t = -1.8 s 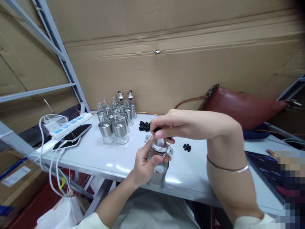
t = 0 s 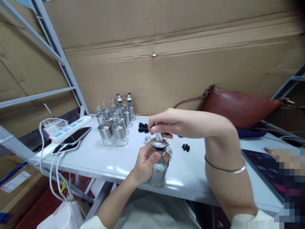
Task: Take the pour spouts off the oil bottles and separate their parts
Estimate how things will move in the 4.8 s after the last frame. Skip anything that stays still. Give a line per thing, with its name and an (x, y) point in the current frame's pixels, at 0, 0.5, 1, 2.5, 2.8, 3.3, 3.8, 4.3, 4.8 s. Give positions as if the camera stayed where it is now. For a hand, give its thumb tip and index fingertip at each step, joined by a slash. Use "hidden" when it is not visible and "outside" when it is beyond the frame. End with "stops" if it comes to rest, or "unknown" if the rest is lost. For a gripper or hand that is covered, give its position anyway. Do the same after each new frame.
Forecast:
glass oil bottle with steel sleeve: (158, 170) (157, 169) (156, 166) (93, 128) stops
silver pour spout body: (159, 141) (157, 135) (166, 122) (160, 121) (153, 141) (156, 154) (159, 157) (162, 159) (162, 157)
black ribbed stopper: (161, 151) (158, 145) (166, 131) (158, 128) (156, 140) (152, 158) hidden hidden hidden
black spout lever cap: hidden hidden hidden (168, 109) (165, 127) (162, 150) (163, 148) (165, 146) (167, 143)
left hand: (157, 153)/(166, 149) (156, 150)/(165, 145) (155, 151)/(162, 146) (96, 117)/(86, 109) (160, 153)/(155, 139) (162, 158)/(153, 158) (167, 163)/(159, 158) (168, 165)/(162, 159) (167, 163)/(160, 158)
right hand: (151, 131)/(158, 139) (150, 128)/(152, 133) (160, 113)/(162, 120) (163, 117)/(157, 116) (156, 137)/(151, 135) (160, 155)/(153, 145) (158, 158)/(161, 149) (162, 158)/(166, 153) (172, 137)/(164, 145)

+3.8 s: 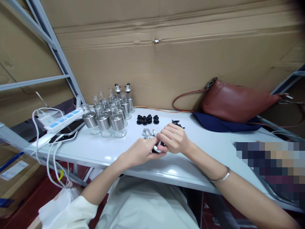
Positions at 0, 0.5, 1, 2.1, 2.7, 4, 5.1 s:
silver pour spout body: (157, 148) (159, 150) (160, 148) (158, 148) (157, 147) (159, 137) (158, 135)
black spout lever cap: (163, 139) (165, 136) (167, 134) (177, 122) stops
left hand: (164, 154)/(157, 149) (166, 156)/(160, 150) (165, 153)/(158, 149) (166, 153)/(158, 148) (165, 152)/(159, 142) (161, 143)/(158, 136) (160, 142)/(161, 135)
right hand: (157, 148)/(160, 141) (160, 149)/(164, 144) (171, 128)/(162, 136) (179, 122)/(179, 122) (182, 119)/(182, 120) (161, 126)/(172, 134) (161, 123)/(170, 134)

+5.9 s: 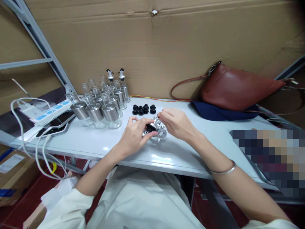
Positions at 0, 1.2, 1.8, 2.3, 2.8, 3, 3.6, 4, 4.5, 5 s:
small black spout tip: hidden (176, 120) (178, 124) (179, 124) (180, 125) (179, 127) (179, 127) hidden hidden hidden
right hand: (160, 118)/(159, 122) (176, 119)/(177, 122) (180, 124)/(178, 126) (183, 124)/(178, 125) (189, 123)/(179, 126) (188, 125)/(179, 127) (180, 121)/(172, 124) (178, 125)/(169, 130) (177, 120)/(169, 123) (155, 122)/(154, 122)

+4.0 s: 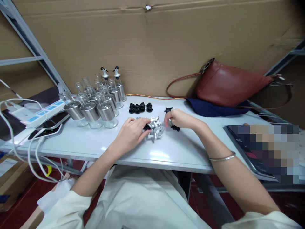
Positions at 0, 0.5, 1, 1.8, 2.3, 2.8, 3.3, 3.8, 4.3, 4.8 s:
silver pour spout body: (150, 125) (149, 124) (149, 122) (151, 121) (151, 123) (145, 129) (142, 133) (143, 147) (115, 118) (130, 136)
black ribbed stopper: (147, 127) (147, 126) (147, 125) (155, 120) (155, 123) (150, 129) (150, 132) (152, 149) (152, 106) (147, 113)
left hand: (150, 130)/(150, 123) (149, 130)/(149, 122) (151, 130)/(148, 120) (145, 123)/(147, 119) (147, 126)/(147, 122) (142, 130)/(139, 130) (137, 134)/(136, 136) (139, 142)/(130, 152) (111, 114)/(110, 123) (129, 132)/(129, 134)
right hand: (174, 122)/(166, 128) (173, 117)/(166, 121) (152, 120)/(151, 120) (155, 117)/(159, 124) (152, 116)/(160, 129) (149, 128)/(154, 136) (148, 140)/(148, 137) (147, 158)/(152, 148) (154, 107)/(152, 105) (150, 114)/(148, 112)

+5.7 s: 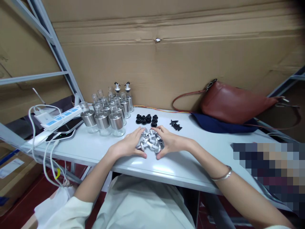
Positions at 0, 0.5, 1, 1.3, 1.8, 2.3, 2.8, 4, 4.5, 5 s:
pile of silver spout bodies: (151, 141) (147, 141) (147, 142) (147, 143) (158, 146) stops
left hand: (147, 158)/(146, 129) (148, 159)/(147, 128) (147, 160)/(146, 128) (145, 161)/(146, 128) (145, 155)/(146, 124) (162, 130)/(165, 131) (158, 123)/(162, 126) (168, 150)/(173, 139) (169, 145)/(173, 136) (169, 145)/(173, 138)
right hand: (157, 160)/(149, 128) (149, 160)/(145, 127) (149, 159)/(144, 128) (149, 163)/(143, 127) (156, 136)/(154, 115) (173, 133)/(171, 133) (170, 150)/(164, 146) (168, 129)/(176, 138) (183, 132)/(183, 135) (181, 136)/(179, 137)

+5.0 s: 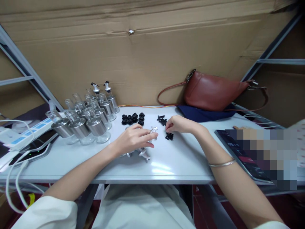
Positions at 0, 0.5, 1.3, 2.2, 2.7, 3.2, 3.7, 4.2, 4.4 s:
small black spout tip: (167, 131) (164, 130) (159, 125) (158, 127) (160, 127) stops
right hand: (168, 131)/(167, 133) (164, 129)/(164, 131) (159, 127)/(159, 126) (156, 129)/(162, 128) (162, 125)/(154, 126) (162, 129)/(153, 130) stops

